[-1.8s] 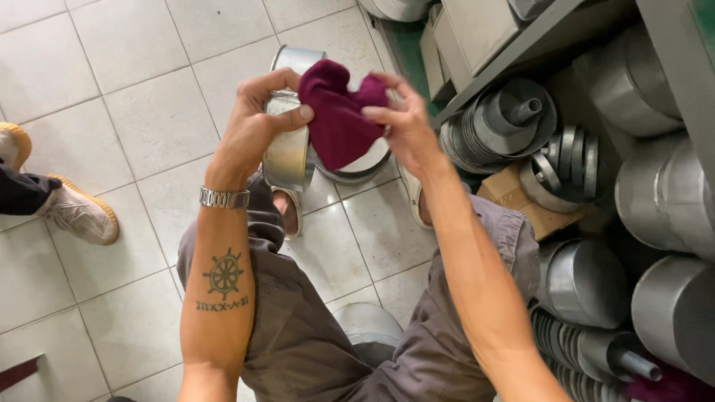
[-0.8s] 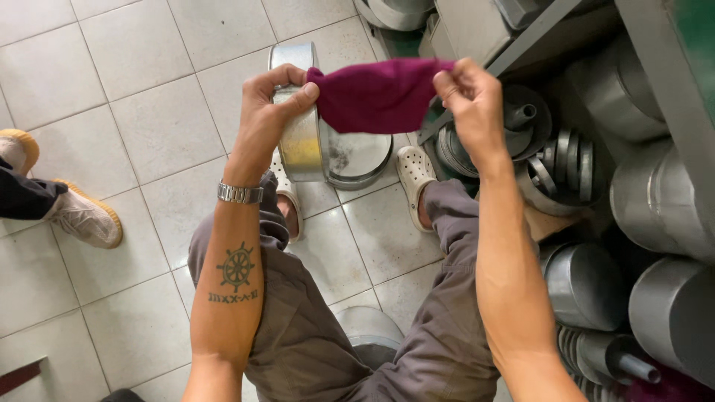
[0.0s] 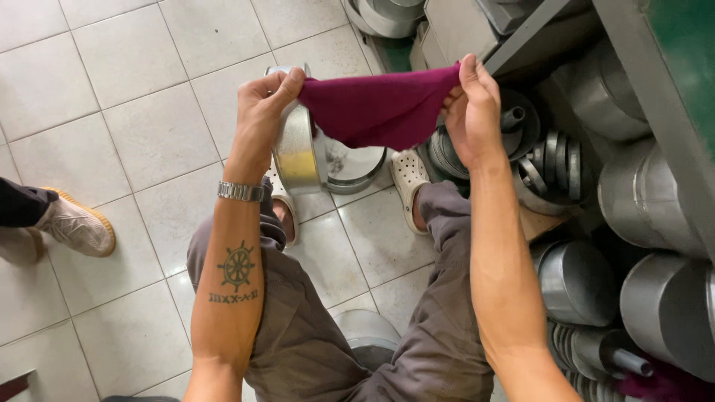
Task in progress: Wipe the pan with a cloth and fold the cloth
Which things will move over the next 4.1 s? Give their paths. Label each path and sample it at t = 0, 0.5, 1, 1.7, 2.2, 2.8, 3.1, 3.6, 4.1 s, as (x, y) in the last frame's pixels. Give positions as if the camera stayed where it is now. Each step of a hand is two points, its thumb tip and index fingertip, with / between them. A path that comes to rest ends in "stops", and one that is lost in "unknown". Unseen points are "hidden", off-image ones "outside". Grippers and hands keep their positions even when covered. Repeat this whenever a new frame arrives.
maroon cloth: (378, 108) (371, 101) (382, 104) (388, 118) (365, 133) (392, 115) (405, 110) (411, 88) (385, 112)
round metal pan: (297, 134) (291, 118) (305, 120) (295, 109) (298, 127) (338, 135) (316, 131) (294, 98) (294, 111)
left hand: (303, 76)/(306, 108) (303, 84)/(299, 93) (332, 104)/(319, 99) (311, 79)/(304, 104) (303, 78)/(299, 105) (376, 117)/(373, 129) (347, 110)/(339, 118) (335, 102)/(326, 92) (315, 89)/(310, 114)
right hand: (470, 62)/(458, 87) (417, 110)/(420, 45) (416, 115)/(421, 49) (426, 120)/(430, 101) (390, 144)/(387, 135) (430, 108)/(413, 95) (459, 86)/(443, 82) (432, 123)/(444, 92) (442, 122)/(440, 70)

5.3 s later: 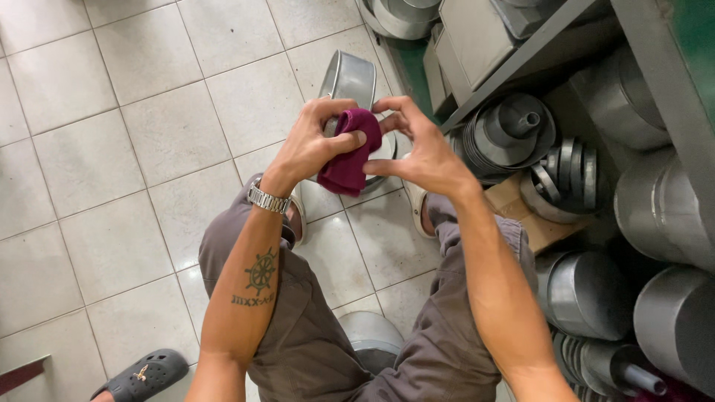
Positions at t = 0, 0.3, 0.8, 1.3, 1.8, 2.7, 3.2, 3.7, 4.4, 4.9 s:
maroon cloth: (350, 151) (368, 153) (429, 126) (395, 157) (362, 160) (383, 144) (351, 175) (403, 115) (440, 132) (416, 140)
round metal pan: (350, 95) (345, 94) (322, 129) (368, 171) (379, 99) (361, 113) (353, 100) (370, 96) (451, 102) (423, 116)
left hand: (366, 148)/(353, 144) (358, 146)/(350, 143) (345, 137)/(330, 66) (337, 161)/(365, 162) (365, 102)/(320, 50) (337, 95)/(316, 51) (322, 89)/(292, 55) (333, 69)/(308, 44) (458, 97)/(420, 58) (427, 101)/(403, 64)
right hand: (363, 180)/(376, 114) (377, 170)/(388, 155) (419, 117)/(426, 101) (381, 167)/(383, 178) (337, 183)/(342, 160) (370, 186)/(347, 174) (347, 189)/(317, 151) (416, 131)/(400, 94) (448, 122)/(427, 87) (414, 135)/(414, 118)

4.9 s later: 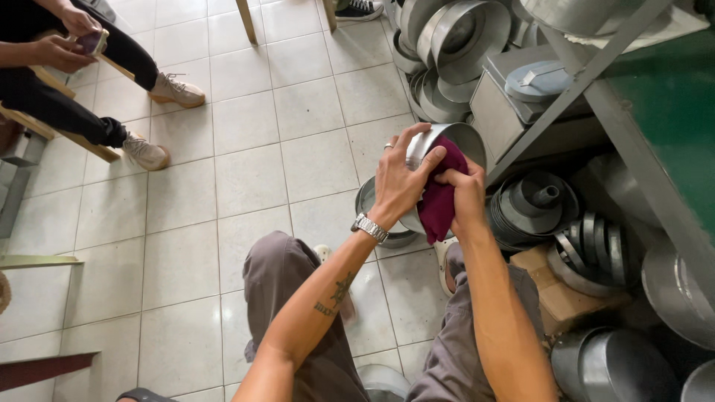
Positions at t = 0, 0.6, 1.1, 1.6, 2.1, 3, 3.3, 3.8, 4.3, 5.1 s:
maroon cloth: (440, 190) (397, 209) (430, 165) (391, 167) (391, 233) (385, 166) (395, 156) (390, 186) (392, 220) (424, 163)
round metal pan: (444, 168) (381, 160) (407, 172) (397, 188) (386, 168) (395, 164) (393, 171) (380, 159) (374, 144) (389, 185)
left hand: (446, 156)/(431, 131) (369, 134)/(366, 117) (385, 145)/(384, 128) (381, 161)/(379, 143) (383, 172)/(373, 138) (370, 144)/(364, 126) (369, 150)/(369, 135) (367, 159)/(356, 130) (355, 140)/(342, 117) (388, 165)/(382, 179)
right hand: (439, 186)/(440, 172) (401, 226)/(374, 218) (438, 170)/(442, 163) (396, 199)/(367, 177) (394, 232)/(373, 229) (389, 200)/(367, 174) (395, 194)/(378, 152) (406, 212)/(393, 197) (379, 232)/(365, 199) (429, 170)/(419, 150)

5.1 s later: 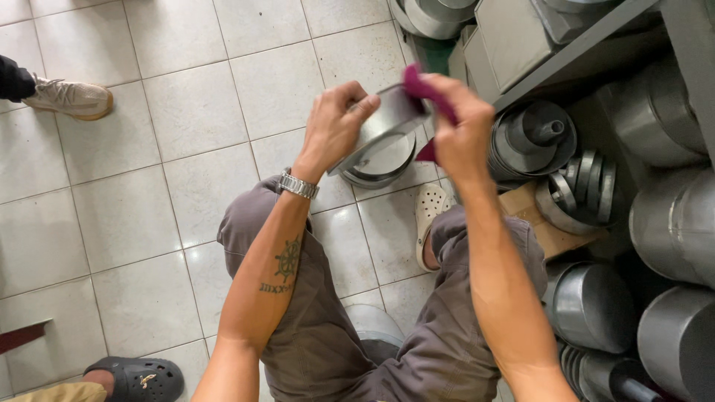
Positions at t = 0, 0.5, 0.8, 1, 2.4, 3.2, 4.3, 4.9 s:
maroon cloth: (429, 100) (423, 135) (389, 101) (425, 117) (398, 119) (408, 96) (480, 150) (379, 167)
round metal pan: (380, 128) (404, 106) (371, 133) (392, 110) (368, 153) (396, 93) (410, 87) (404, 103)
left hand: (379, 102)/(370, 119) (368, 100)/(376, 117) (358, 116)/(374, 115) (380, 105)/(370, 131) (375, 124)/(386, 118) (346, 88)/(370, 125) (304, 50)/(317, 42) (383, 73)/(364, 38)
right hand: (434, 110)/(424, 82) (437, 127)/(449, 80) (407, 133)/(380, 97) (428, 122)/(440, 73) (428, 101)/(397, 90) (403, 132)/(412, 75) (499, 82)/(473, 75) (399, 178)/(369, 164)

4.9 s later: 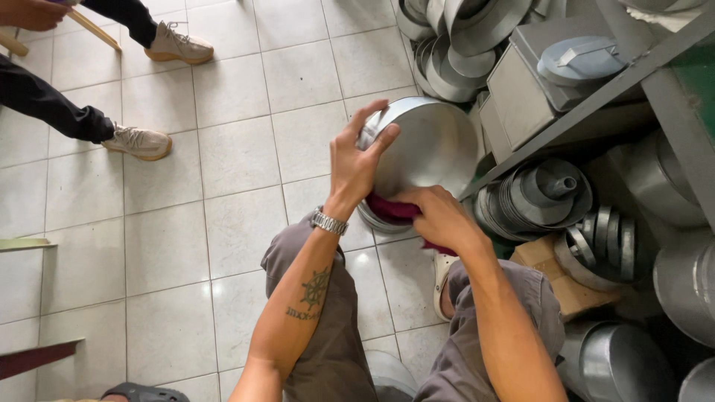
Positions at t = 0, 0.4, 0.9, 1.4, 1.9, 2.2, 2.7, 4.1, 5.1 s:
maroon cloth: (397, 210) (496, 141) (421, 145) (399, 192) (398, 226) (402, 202) (402, 209) (401, 204) (547, 144)
round metal pan: (419, 156) (423, 169) (425, 180) (402, 166) (404, 155) (428, 147) (416, 130) (410, 140) (431, 158)
left hand: (402, 132)/(387, 104) (394, 133)/(387, 117) (402, 141)/(404, 122) (386, 172)/(388, 118) (390, 127)/(382, 109) (415, 142)/(399, 96) (391, 112)/(385, 82) (408, 164)/(365, 114) (393, 137)/(393, 112)
right hand: (415, 221)/(388, 207) (486, 171)/(506, 138) (417, 182)/(393, 149) (417, 217)/(420, 197) (387, 238)/(376, 210) (391, 205)/(392, 187) (389, 213)/(395, 194) (390, 212)/(395, 202) (531, 175)/(561, 153)

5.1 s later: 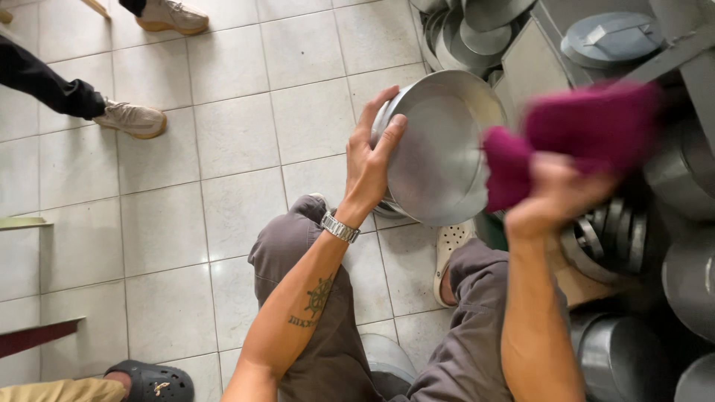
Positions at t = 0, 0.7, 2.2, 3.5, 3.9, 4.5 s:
maroon cloth: (570, 134) (448, 124) (497, 142) (446, 136) (455, 138) (432, 143)
round metal pan: (440, 147) (428, 154) (387, 162) (403, 161) (397, 188) (400, 191)
left hand: (400, 124)/(400, 96) (410, 150)/(402, 98) (403, 158)/(384, 162) (393, 145)/(399, 155) (410, 146)/(402, 172) (412, 146)/(422, 157)
right hand: (549, 168)/(585, 145) (447, 170)/(445, 128) (572, 131)/(513, 108) (449, 173)/(439, 135) (449, 170)/(423, 137) (432, 188)/(413, 150)

